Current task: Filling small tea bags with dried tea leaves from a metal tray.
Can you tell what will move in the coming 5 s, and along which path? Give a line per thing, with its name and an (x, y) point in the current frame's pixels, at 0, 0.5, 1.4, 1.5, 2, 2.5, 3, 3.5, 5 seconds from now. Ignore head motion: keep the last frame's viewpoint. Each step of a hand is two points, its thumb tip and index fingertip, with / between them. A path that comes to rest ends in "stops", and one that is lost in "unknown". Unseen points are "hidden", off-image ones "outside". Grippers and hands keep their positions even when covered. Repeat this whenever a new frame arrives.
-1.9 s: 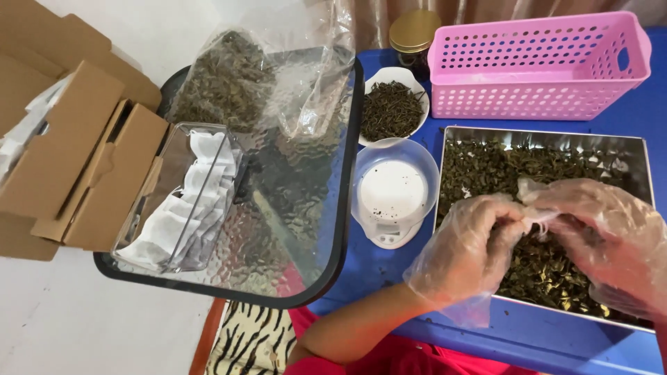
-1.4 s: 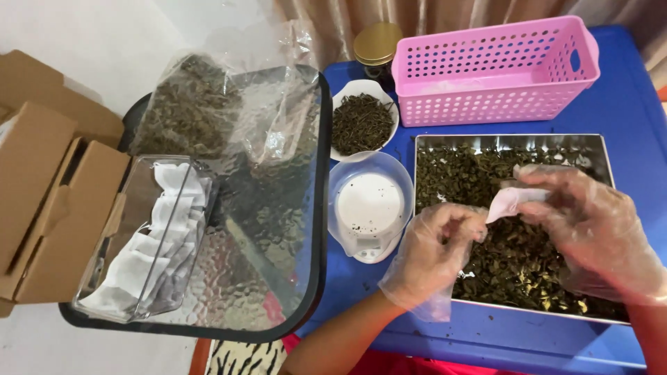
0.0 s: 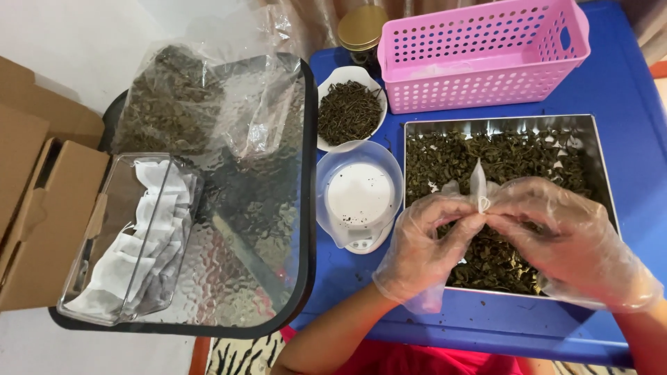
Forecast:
small white drawstring tea bag: (478, 187) (481, 191) (473, 197) (474, 196) (470, 196) (476, 210) (482, 223) (486, 221) (480, 217)
left hand: (477, 221)/(480, 212) (477, 221)/(480, 214) (476, 223)/(477, 216) (477, 225)/(477, 219) (474, 225)/(474, 220) (479, 232)/(474, 227) (497, 242)/(489, 212) (486, 228)/(487, 216) (472, 233)/(476, 204)
right hand: (491, 227)/(488, 209) (489, 227)/(487, 207) (489, 227)/(488, 218) (492, 228)/(490, 220) (485, 228)/(491, 214) (515, 225)/(485, 206) (495, 231)/(487, 216) (515, 223)/(513, 213) (530, 209)/(521, 192)

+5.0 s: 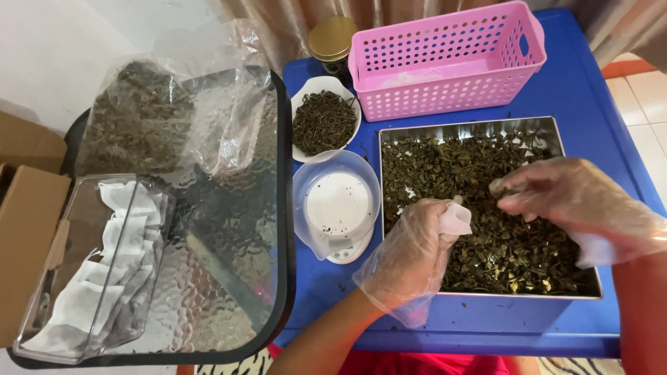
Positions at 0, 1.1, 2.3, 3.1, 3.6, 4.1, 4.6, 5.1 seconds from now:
small white drawstring tea bag: (454, 220) (461, 228) (462, 214) (459, 235) (460, 214) (461, 221) (461, 212) (458, 223)
left hand: (448, 236)/(450, 207) (460, 225)/(457, 232) (466, 240)/(457, 207) (453, 228)/(454, 224) (460, 236)/(457, 204) (462, 240)/(462, 221) (455, 232)/(458, 211) (461, 237)/(463, 221)
right hand: (502, 209)/(493, 193) (483, 224)/(475, 215) (487, 220)/(485, 211) (484, 241)/(466, 237) (485, 225)/(481, 213) (473, 239)/(463, 222) (530, 202)/(517, 191) (477, 227)/(474, 213)

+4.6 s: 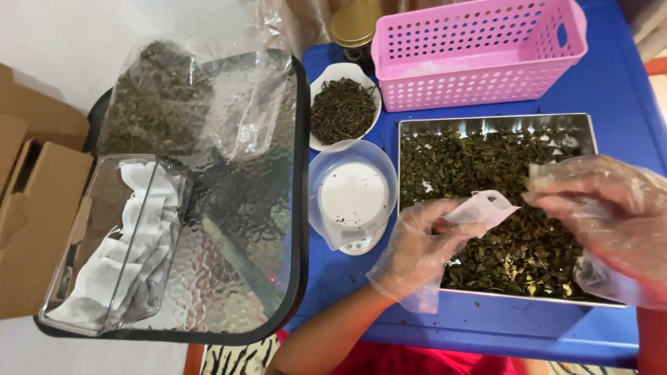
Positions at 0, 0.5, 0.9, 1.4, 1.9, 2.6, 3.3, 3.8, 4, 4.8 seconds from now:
small white drawstring tea bag: (483, 210) (479, 222) (482, 210) (468, 199) (478, 208) (477, 213) (487, 235) (486, 233) (477, 239) (482, 230)
left hand: (475, 231)/(478, 210) (482, 237)/(484, 220) (462, 233)/(471, 207) (462, 218)/(463, 187) (468, 226)/(477, 192) (466, 229)/(477, 195) (477, 227)/(479, 220) (470, 225)/(473, 218) (470, 229)/(473, 219) (485, 245)/(493, 234)
right hand: (558, 205)/(545, 192) (499, 227)/(497, 213) (533, 209)/(524, 191) (492, 249)/(469, 237) (536, 214)/(532, 193) (512, 229)/(504, 204) (520, 225)/(494, 215) (499, 243)/(482, 226) (496, 239)/(478, 234) (514, 230)/(496, 220)

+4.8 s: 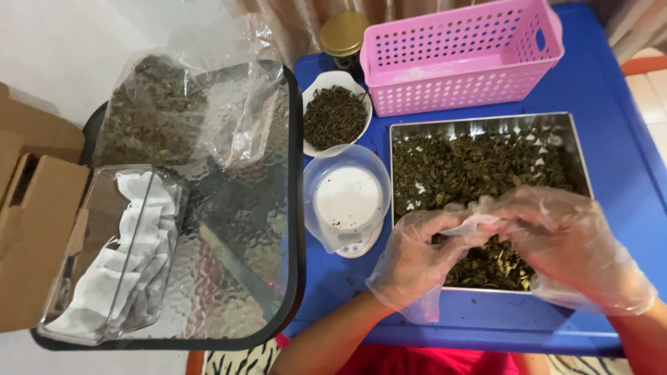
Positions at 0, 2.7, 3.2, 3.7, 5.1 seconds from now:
small white drawstring tea bag: (474, 225) hidden hidden hidden (451, 153)
left hand: (477, 239)/(484, 228) (300, 129)/(297, 90) (307, 130)/(310, 95) (316, 121)/(326, 87) (448, 167)/(455, 154)

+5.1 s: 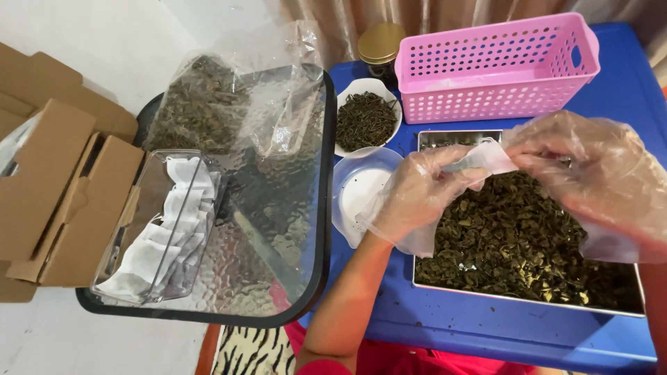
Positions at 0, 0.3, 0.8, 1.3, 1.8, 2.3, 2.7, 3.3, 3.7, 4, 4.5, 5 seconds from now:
small white drawstring tea bag: (485, 159) (480, 157) (495, 175) (486, 174) (498, 167) (490, 159) (494, 157) (492, 167) (489, 160) (492, 160) (494, 166) (480, 147)
left hand: (481, 172)/(488, 162) (479, 167)/(487, 148) (489, 185)/(495, 174) (485, 185)/(494, 169) (489, 182)/(495, 155) (483, 172)/(491, 157) (486, 174)/(488, 150) (493, 179)/(489, 159) (490, 174)/(481, 153) (496, 172)/(488, 153) (500, 185)/(489, 159) (485, 164)/(469, 142)
right hand: (519, 157)/(511, 149) (520, 165)/(509, 153) (516, 175)/(508, 168) (508, 180)/(502, 173) (519, 173)/(514, 165) (564, 146)/(569, 147) (536, 154)/(539, 135) (514, 178)/(509, 165) (527, 163)/(513, 154) (527, 159)/(523, 160) (525, 172)/(498, 179) (535, 151)/(535, 138)

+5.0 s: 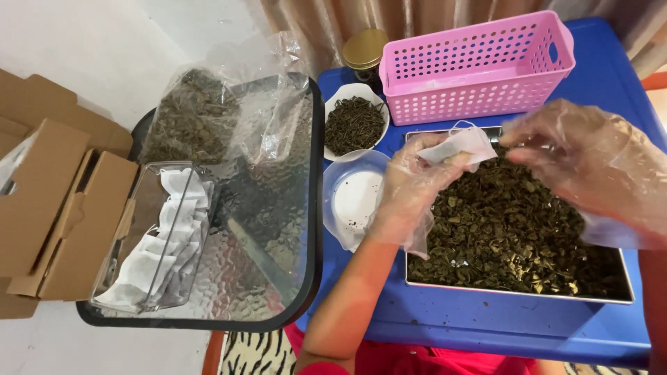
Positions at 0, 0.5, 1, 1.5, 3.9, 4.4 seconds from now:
small white drawstring tea bag: (461, 147) (478, 153) (504, 143) (499, 142) hidden hidden
left hand: (466, 163)/(451, 142) (471, 174)/(470, 150) (471, 171)/(476, 160) (477, 173)/(478, 175) (316, 121)/(313, 98) (319, 119)/(313, 97)
right hand: (513, 148)/(512, 135) (502, 152)/(509, 139) (492, 166)/(520, 128) (491, 171)/(506, 122) unknown

